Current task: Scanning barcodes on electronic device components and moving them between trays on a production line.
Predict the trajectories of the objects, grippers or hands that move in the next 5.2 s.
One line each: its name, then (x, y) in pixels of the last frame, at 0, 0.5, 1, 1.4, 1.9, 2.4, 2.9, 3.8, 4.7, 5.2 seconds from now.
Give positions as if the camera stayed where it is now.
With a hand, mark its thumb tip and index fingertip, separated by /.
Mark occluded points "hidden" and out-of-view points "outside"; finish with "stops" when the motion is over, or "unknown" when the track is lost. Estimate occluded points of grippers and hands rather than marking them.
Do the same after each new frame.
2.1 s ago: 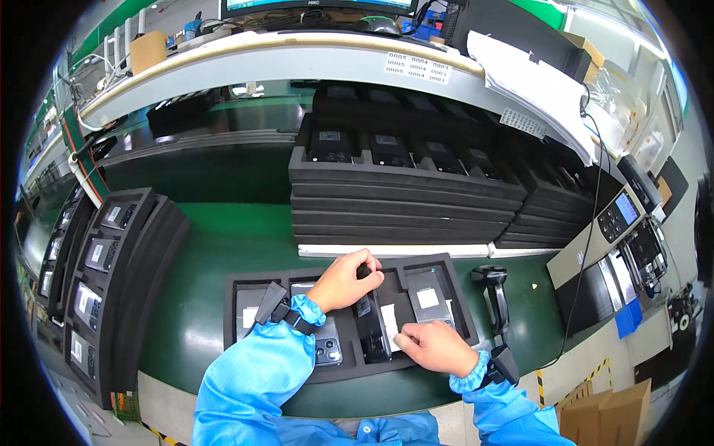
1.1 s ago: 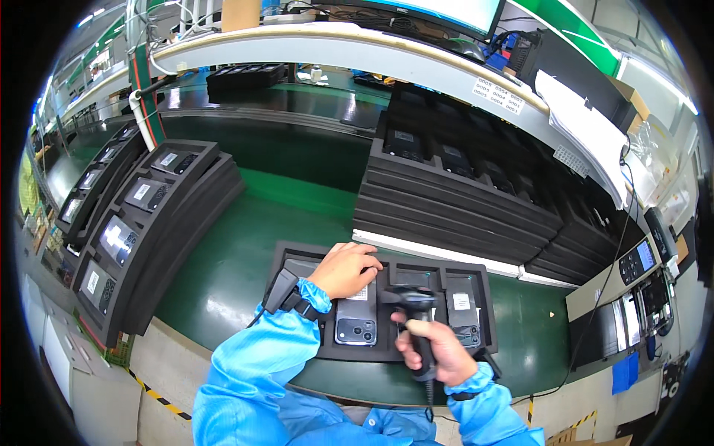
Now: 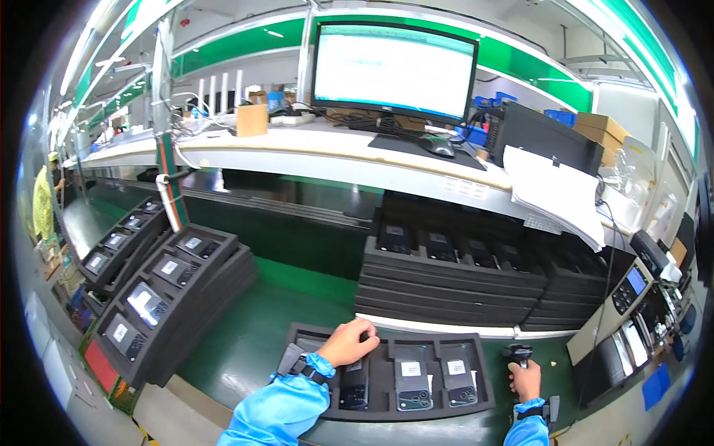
black handheld barcode scanner: (519, 358) (518, 356) (523, 354) (524, 352) (520, 352) (510, 352) (514, 353) hidden (521, 356) (428, 354)
blue phone in plastic sleeve: (355, 379) (353, 377) (353, 380) (354, 378) (355, 380) (356, 376) (358, 377) (349, 378) (362, 378) (393, 378)
white printed label: hidden hidden hidden hidden hidden (637, 327) (637, 327) (513, 342) (403, 392) (403, 392)
left hand: (376, 341)/(368, 339) (374, 336)/(366, 335) (376, 334)/(364, 331) (375, 335)/(359, 335) (376, 337)/(358, 337) (363, 343)/(354, 339) (358, 355)/(365, 347) (363, 345)/(353, 341) (368, 345)/(368, 330) (309, 331)/(310, 323)
right hand: (512, 367)/(514, 368) (511, 364)/(514, 365) (514, 359)/(516, 365) (517, 360)/(518, 363) (513, 359)/(515, 361) (503, 360)/(508, 362) (538, 345)/(565, 334) (498, 367)/(490, 371) (529, 373)/(546, 359) (435, 363)/(415, 360)

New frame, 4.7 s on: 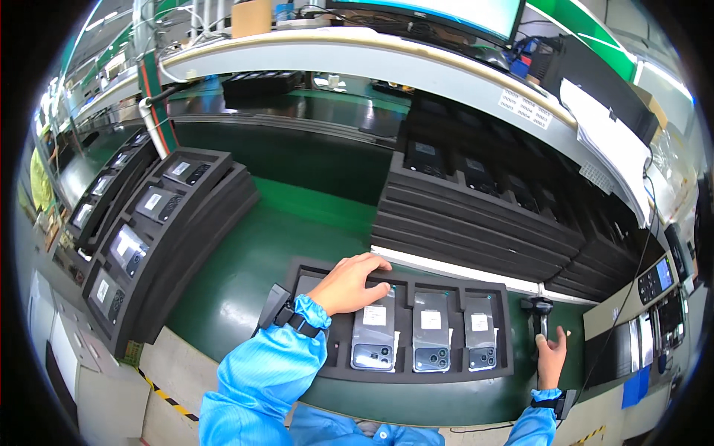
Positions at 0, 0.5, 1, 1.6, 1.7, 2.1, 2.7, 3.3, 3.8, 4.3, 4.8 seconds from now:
black handheld barcode scanner: (539, 317) (453, 307) (381, 337) (542, 330) (536, 326) (537, 316) (539, 309) stops
black foam phone tray: (402, 323) (402, 323) (402, 323) (418, 322) (428, 325) (434, 327) stops
blue phone in plastic sleeve: (374, 328) (417, 325) stops
blue phone in plastic sleeve: (309, 288) (309, 288) (309, 288) (309, 288) (309, 288) (309, 288) (345, 328) (337, 322) stops
left hand: (383, 287)/(383, 268) (314, 265)/(315, 256) (309, 261)/(312, 256) (324, 268)/(328, 259) (337, 271)/(340, 261) (370, 288)/(362, 265) (371, 295)/(367, 268) (358, 283)/(359, 279) stops
right hand: (544, 337)/(562, 326) (463, 320)/(438, 311) (373, 354)/(367, 342) (530, 346)/(536, 336) (528, 341)/(535, 332) (531, 326)/(539, 322) (531, 318)/(539, 319) (530, 318)/(538, 318) (531, 318)/(539, 319) (530, 318)/(538, 319) (531, 316)/(540, 314)

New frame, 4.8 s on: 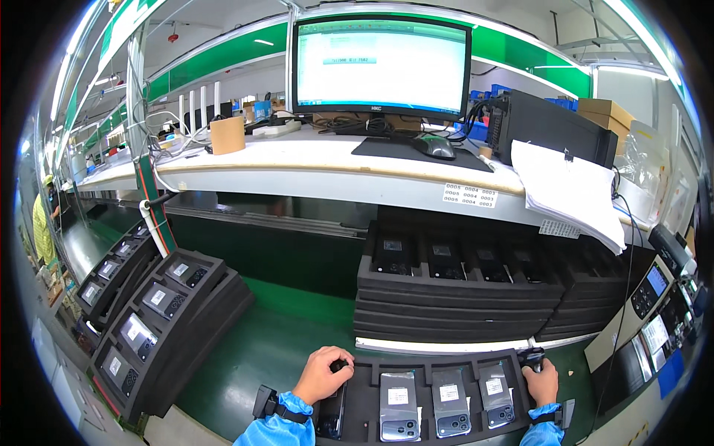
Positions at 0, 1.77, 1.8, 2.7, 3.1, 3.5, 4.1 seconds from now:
black foam phone tray: (424, 399) (424, 399) (424, 399) (421, 403) (423, 402) (445, 382) (463, 294)
white printed label: (654, 333) (341, 406) (344, 407) (364, 411) stops
left hand: (350, 370)/(349, 364) (348, 365)/(349, 348) (348, 365)/(350, 348) (317, 396)/(309, 369) (300, 404)/(304, 394) (273, 393)/(282, 390) (342, 291)/(341, 304)
right hand: (527, 369)/(538, 364) (354, 423)/(370, 430) (357, 427)/(374, 433) (513, 413)/(529, 403) (520, 405)/(519, 397) (585, 381)/(578, 358) (579, 315)/(573, 304)

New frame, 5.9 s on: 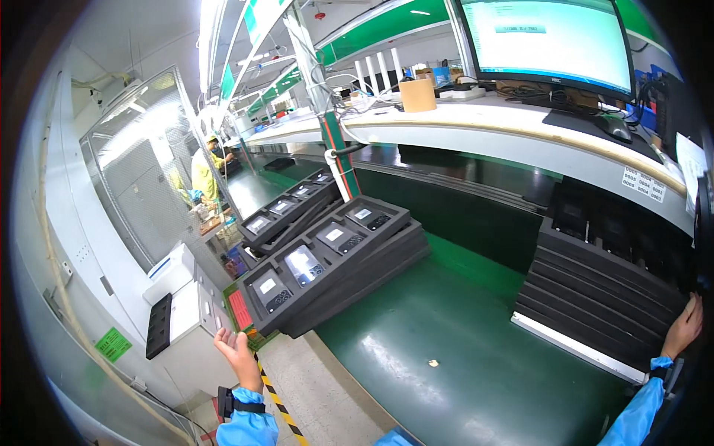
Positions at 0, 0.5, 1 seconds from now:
left hand: (239, 333)/(222, 327) (263, 293)/(247, 284) (261, 295)/(253, 292)

